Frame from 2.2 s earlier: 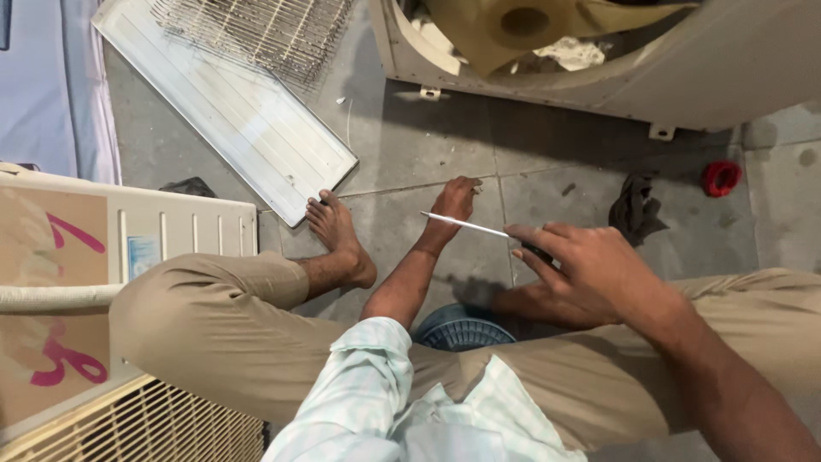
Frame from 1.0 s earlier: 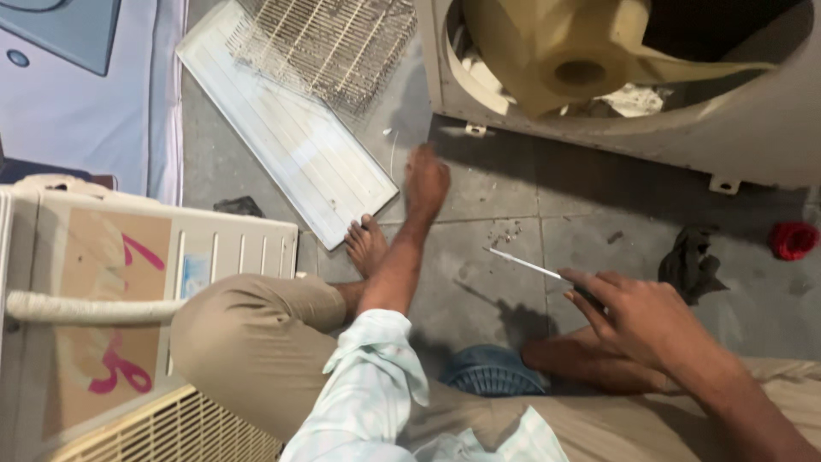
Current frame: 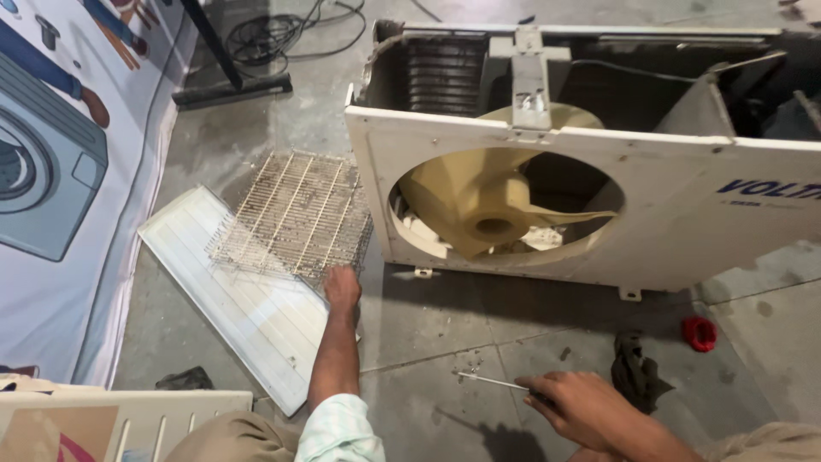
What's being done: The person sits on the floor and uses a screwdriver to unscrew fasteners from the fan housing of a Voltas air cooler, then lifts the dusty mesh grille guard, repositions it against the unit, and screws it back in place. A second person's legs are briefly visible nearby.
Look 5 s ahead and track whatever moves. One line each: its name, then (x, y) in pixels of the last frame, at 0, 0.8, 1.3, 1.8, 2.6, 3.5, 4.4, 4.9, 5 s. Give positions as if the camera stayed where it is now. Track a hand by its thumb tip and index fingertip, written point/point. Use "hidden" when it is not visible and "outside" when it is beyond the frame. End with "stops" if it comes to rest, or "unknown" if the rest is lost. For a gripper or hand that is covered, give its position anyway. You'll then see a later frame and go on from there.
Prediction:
dusty wire mesh grille: (295, 216) (286, 216) (249, 205) (350, 371) (485, 302) (589, 278) (534, 282) (515, 260) (514, 256)
green-handled screwdriver: (516, 386) (524, 385) (493, 377) (494, 373) (657, 284) (648, 247) (659, 259) (660, 286) (666, 270)
left hand: (350, 275)/(348, 270) (332, 255)/(334, 261) (248, 194)/(238, 198) (371, 246)/(314, 234) (516, 292)/(497, 267) (412, 266)/(381, 191) (379, 233)/(357, 223) (384, 218)/(367, 202) (389, 218)/(364, 196)
right hand: (529, 402)/(518, 383) (541, 401)/(532, 385) (514, 400)/(501, 379) (522, 399)/(507, 371) (602, 322)/(634, 293) (619, 264)/(636, 248) (625, 275)/(631, 248) (645, 271)/(655, 269) (637, 260)/(638, 254)

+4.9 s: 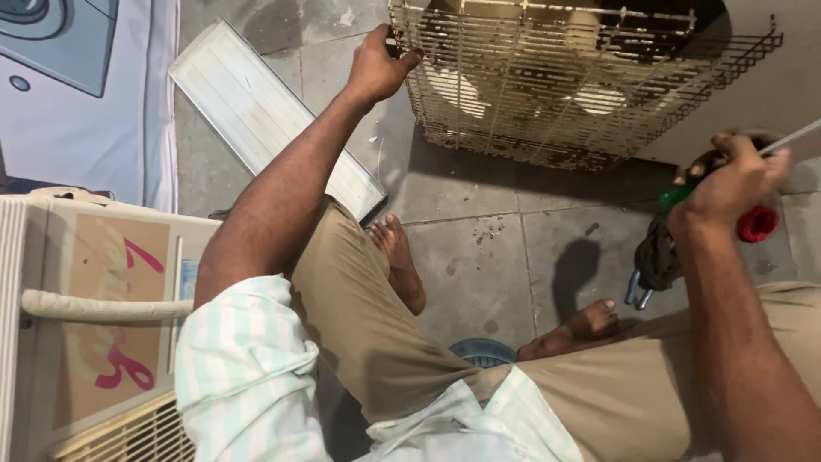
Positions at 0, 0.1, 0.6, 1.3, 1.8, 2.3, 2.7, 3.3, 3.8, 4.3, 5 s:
dusty wire mesh grille: (552, 80) (552, 80) (534, 79) (541, 87) (531, 104) (526, 115) (534, 106) (533, 174) (526, 202) (516, 200) (528, 205)
green-handled screwdriver: (744, 159) (761, 140) (717, 117) (706, 180) (704, 184) (706, 191) (703, 192) (730, 224) (697, 273) (691, 273) (710, 272)
left hand: (419, 58)/(400, 36) (425, 59)/(397, 28) (426, 61)/(390, 23) (423, 41)/(398, 7) (411, 42)/(394, 48) unknown
right hand: (731, 140)/(746, 138) (726, 125)/(730, 117) (694, 115)/(727, 77) (738, 125)/(748, 107) (745, 115)/(723, 134) (747, 129)/(725, 144) (727, 139)/(738, 116) (719, 194)/(731, 200) (660, 258)/(686, 261) (655, 259)/(680, 258) (678, 256)/(699, 256)

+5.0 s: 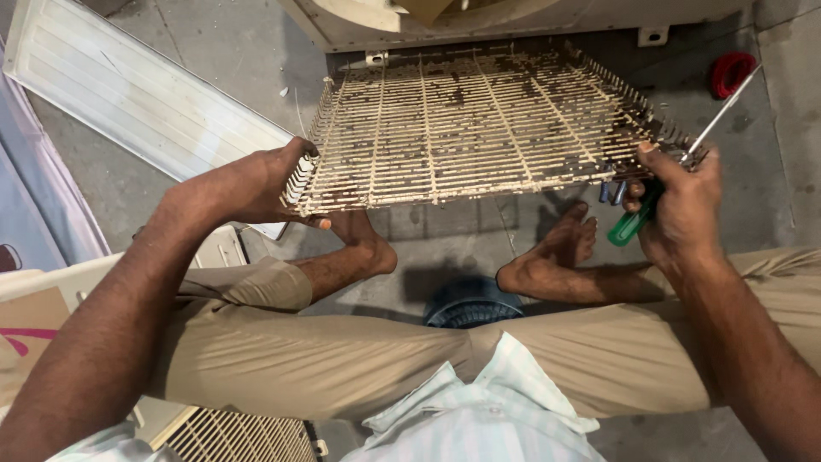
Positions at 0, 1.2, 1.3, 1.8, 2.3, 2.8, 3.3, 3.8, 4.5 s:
dusty wire mesh grille: (468, 132) (460, 92) (463, 107) (469, 143) (468, 129) (462, 124) (455, 115) (453, 96) outside
green-handled screwdriver: (682, 159) (684, 111) (685, 117) (669, 157) (686, 154) (691, 155) (687, 127) (707, 99) outside
left hand: (320, 225)/(313, 152) (287, 131)/(275, 98) (291, 160)/(282, 107) (312, 239)/(328, 173) (296, 217)/(298, 176) (284, 212)/(285, 163) (264, 191)/(256, 153) (262, 142)/(251, 103) outside
right hand: (646, 148)/(669, 142) (679, 88)/(690, 77) (672, 101)/(684, 93) (632, 163)/(665, 147) (645, 157)/(678, 151) (649, 156)/(684, 146) (646, 128)/(677, 114) (665, 89)/(691, 74) outside

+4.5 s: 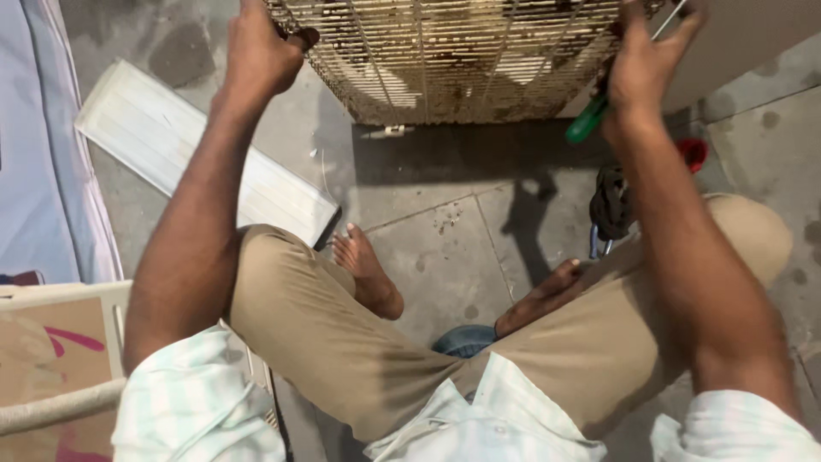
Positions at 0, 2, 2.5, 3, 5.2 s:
dusty wire mesh grille: (452, 54) hidden hidden (500, 55) hidden
green-handled screwdriver: (635, 62) hidden (478, 281) stops
right hand: (634, 14)/outside (527, 229)/(518, 227) (477, 218)/(476, 210) (466, 214)/(467, 207) (467, 231)/(472, 224)

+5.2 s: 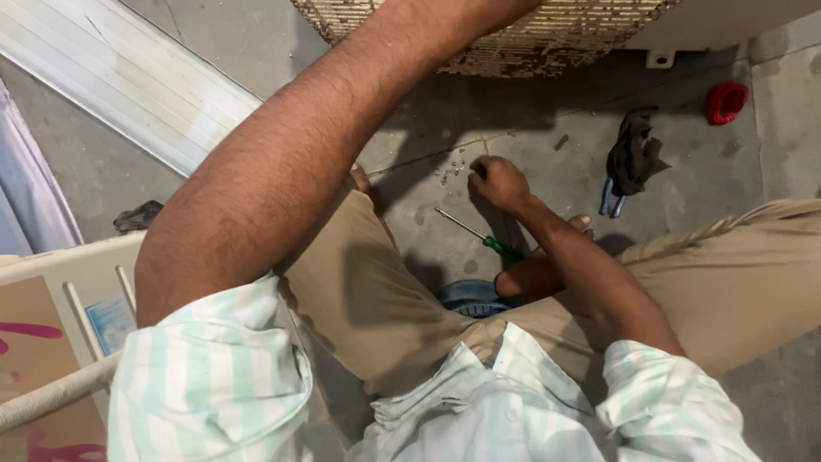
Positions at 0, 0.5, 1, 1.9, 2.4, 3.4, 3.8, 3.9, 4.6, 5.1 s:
right hand: (471, 177)/(476, 170) (465, 161)/(472, 153) (461, 157)/(463, 152) outside outside outside outside outside outside outside

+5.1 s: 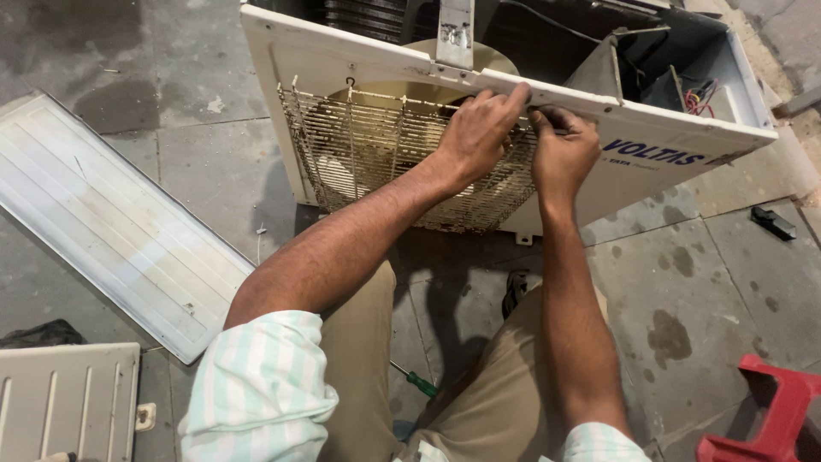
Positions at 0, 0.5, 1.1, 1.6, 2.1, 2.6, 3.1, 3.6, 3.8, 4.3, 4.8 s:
dusty wire mesh grille: (410, 157) (412, 156) (412, 155) (418, 159) (427, 163) (433, 162) (433, 160) (437, 158) (428, 156) stops
green-handled screwdriver: (410, 376) (410, 376) (410, 376) (410, 376) (410, 376) (401, 371) (558, 252) (598, 203) (603, 200) stops
left hand: (488, 119)/(515, 95) (498, 131)/(512, 116) (493, 132)/(515, 114) (492, 134)/(518, 111) (496, 133)/(518, 117) (493, 134)/(521, 115) (500, 136)/(520, 116) (496, 133)/(517, 113) (498, 131)/(519, 112) (504, 132)/(521, 109) (497, 131)/(519, 109)
right hand: (535, 113)/(546, 106) (535, 112)/(545, 105) (537, 113)/(543, 102) (559, 133)/(564, 123) (408, 354)/(419, 346) (409, 386)/(413, 374) (575, 279)/(568, 266) (563, 228)/(583, 207) (562, 220)/(583, 196) stops

